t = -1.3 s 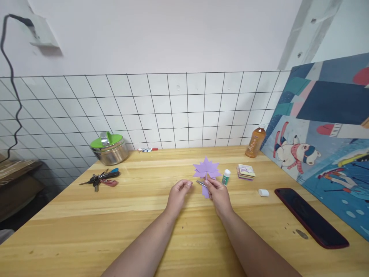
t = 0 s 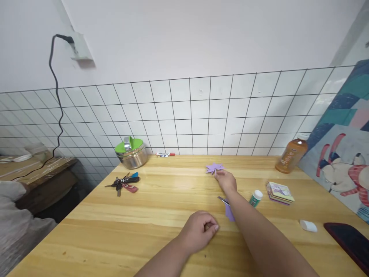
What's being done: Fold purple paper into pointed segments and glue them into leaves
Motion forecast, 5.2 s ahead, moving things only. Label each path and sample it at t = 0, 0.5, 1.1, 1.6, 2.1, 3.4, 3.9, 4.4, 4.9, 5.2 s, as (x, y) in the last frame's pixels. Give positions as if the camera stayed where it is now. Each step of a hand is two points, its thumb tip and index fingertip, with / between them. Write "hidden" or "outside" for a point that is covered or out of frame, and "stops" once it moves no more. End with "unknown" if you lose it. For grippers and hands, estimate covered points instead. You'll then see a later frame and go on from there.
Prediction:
slim black and white pen: (224, 200) (224, 200) (232, 205) (231, 206) (238, 203) (246, 213) stops
purple paper square: (229, 212) (229, 212) (229, 212) (229, 212) (229, 212) (213, 222) (209, 218) (211, 224) stops
left hand: (216, 227)/(217, 231) (216, 227)/(217, 231) (216, 226)/(218, 230) (218, 228)/(218, 232) (218, 229)/(218, 233) (214, 224)/(208, 231) (205, 220)/(205, 224) (200, 214)/(209, 218) (209, 224)/(208, 226) (210, 225)/(213, 229)
right hand: (215, 175)/(216, 174) (215, 171)/(217, 173) (230, 203)/(229, 196) (239, 207)/(238, 209) (245, 207)/(242, 208) (216, 220)/(213, 212) (224, 221)/(217, 209) (223, 226)/(210, 219) (214, 233)/(209, 232) (213, 225)/(212, 228)

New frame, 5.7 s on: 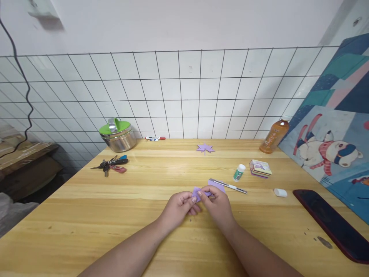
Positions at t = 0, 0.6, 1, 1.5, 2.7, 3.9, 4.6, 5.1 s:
left hand: (199, 197)/(200, 204) (200, 201)/(201, 204) (199, 199)/(201, 204) (199, 199)/(199, 206) (196, 195)/(197, 200) (194, 197)/(195, 201) (194, 194)/(194, 201) (196, 198)/(197, 196)

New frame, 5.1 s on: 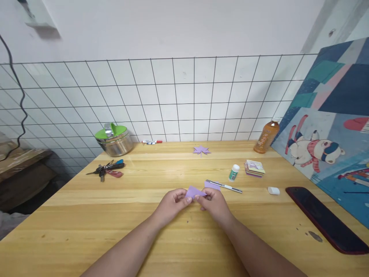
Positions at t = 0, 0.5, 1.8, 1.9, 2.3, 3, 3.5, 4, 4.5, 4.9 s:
purple paper square: (195, 193) (193, 192) (192, 204) stops
left hand: (192, 199)/(193, 197) (191, 198)/(189, 203) (187, 204)/(191, 197) (188, 206)/(193, 201) (187, 210)/(191, 207) (186, 211)/(189, 206) (190, 212)/(189, 206) (191, 211)/(190, 207) (189, 209)/(189, 205) (190, 209)/(190, 204)
right hand: (195, 196)/(200, 201) (202, 191)/(203, 195) (202, 208)/(196, 214) (203, 209)/(197, 213) (201, 211)/(195, 213) (195, 202)/(197, 204) stops

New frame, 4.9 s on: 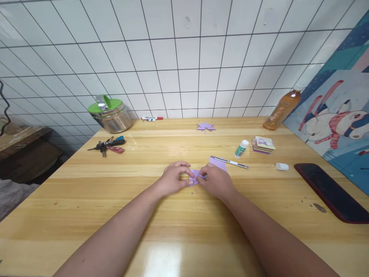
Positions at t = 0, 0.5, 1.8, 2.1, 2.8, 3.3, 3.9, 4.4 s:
left hand: (194, 183)/(193, 178) (193, 184)/(193, 178) (194, 186)/(194, 177) (192, 176)/(195, 175) (194, 187)/(193, 178) (194, 186)/(192, 175) (192, 186)/(193, 170) (194, 188)/(195, 163)
right hand: (199, 177)/(201, 178) (199, 177)/(202, 179) (199, 177)/(201, 178) (199, 177)/(202, 179) (198, 177)/(201, 179) (198, 182)/(201, 168) (204, 170)/(202, 167) (203, 184)/(202, 178)

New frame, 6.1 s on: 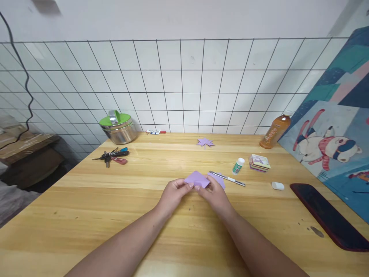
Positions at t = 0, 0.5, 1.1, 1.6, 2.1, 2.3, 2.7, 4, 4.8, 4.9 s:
purple paper square: (197, 180) (198, 190) (199, 189) (193, 192) (191, 193) (191, 193) (191, 193) (195, 199) stops
left hand: (195, 185)/(197, 187) (192, 184)/(196, 188) (192, 182)/(193, 187) (189, 180)/(189, 184) (187, 179)/(188, 185) (187, 179)/(187, 185) (188, 180)/(188, 185) (192, 184)/(193, 189) stops
right hand: (196, 185)/(198, 179) (196, 186)/(197, 181) (196, 186)/(198, 186) (199, 190)/(188, 184) (198, 194)/(187, 185) (197, 195)/(186, 186) (197, 197)/(189, 180) (196, 192)/(196, 200) stops

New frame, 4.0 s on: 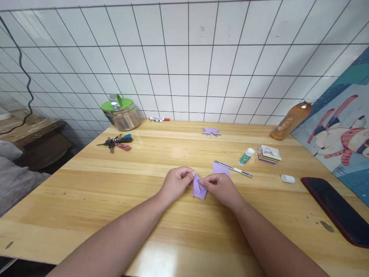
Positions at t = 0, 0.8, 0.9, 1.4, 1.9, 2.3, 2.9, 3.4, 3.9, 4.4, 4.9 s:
purple paper square: (199, 188) (198, 187) (198, 186) (195, 182) (196, 179) (201, 178) (203, 186) (201, 175) (200, 178) (201, 177) (202, 180)
left hand: (198, 173)/(198, 178) (198, 172)/(198, 177) (198, 172)/(197, 177) (195, 169)/(194, 173) (198, 169)/(198, 171) (203, 179)/(198, 185) (205, 186)/(199, 192) (199, 171)/(200, 177) (202, 175)/(201, 179) (204, 180)/(200, 182) (204, 182)/(201, 183)
right hand: (201, 181)/(200, 188) (200, 180)/(200, 188) (201, 179)/(200, 189) (200, 181)/(201, 189) (201, 178)/(201, 184) (203, 173)/(202, 169) (207, 170)/(209, 177) (202, 177)/(205, 181) (202, 178)/(206, 184) (203, 178)/(206, 183) (205, 174)/(205, 177)

